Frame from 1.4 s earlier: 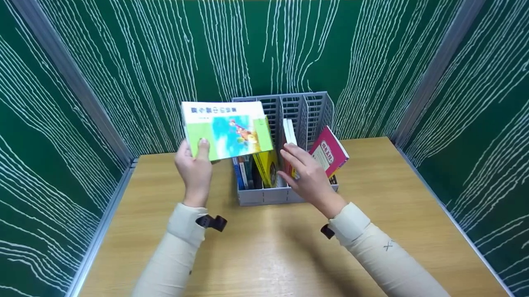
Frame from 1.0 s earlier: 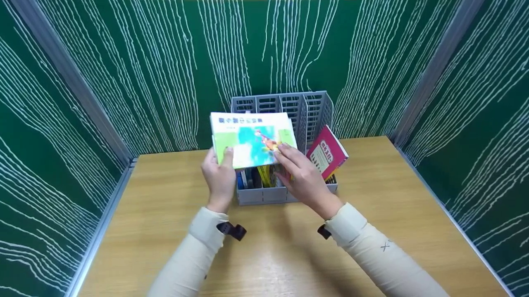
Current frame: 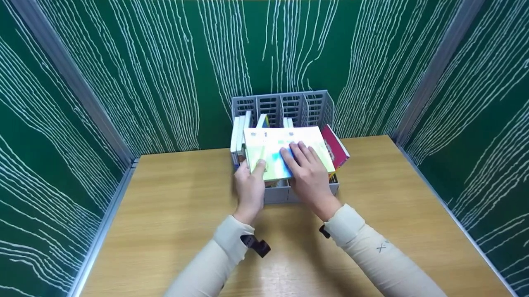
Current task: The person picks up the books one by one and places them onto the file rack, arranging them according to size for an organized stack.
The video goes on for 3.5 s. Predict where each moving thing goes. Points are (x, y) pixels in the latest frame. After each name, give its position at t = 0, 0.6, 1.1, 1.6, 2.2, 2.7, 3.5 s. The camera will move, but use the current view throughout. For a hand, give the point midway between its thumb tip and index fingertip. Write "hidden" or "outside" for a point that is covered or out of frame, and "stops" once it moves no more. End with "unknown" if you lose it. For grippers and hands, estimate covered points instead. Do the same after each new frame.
green picture book: (288, 152) (300, 143) (313, 129) (326, 131) (321, 134) (317, 138) (314, 147)
left hand: (272, 155) (272, 151) (273, 163) (273, 176) (275, 186) (274, 189) (272, 189)
right hand: (294, 157) (311, 147) (329, 139) (335, 142) (329, 145) (325, 150) (322, 158)

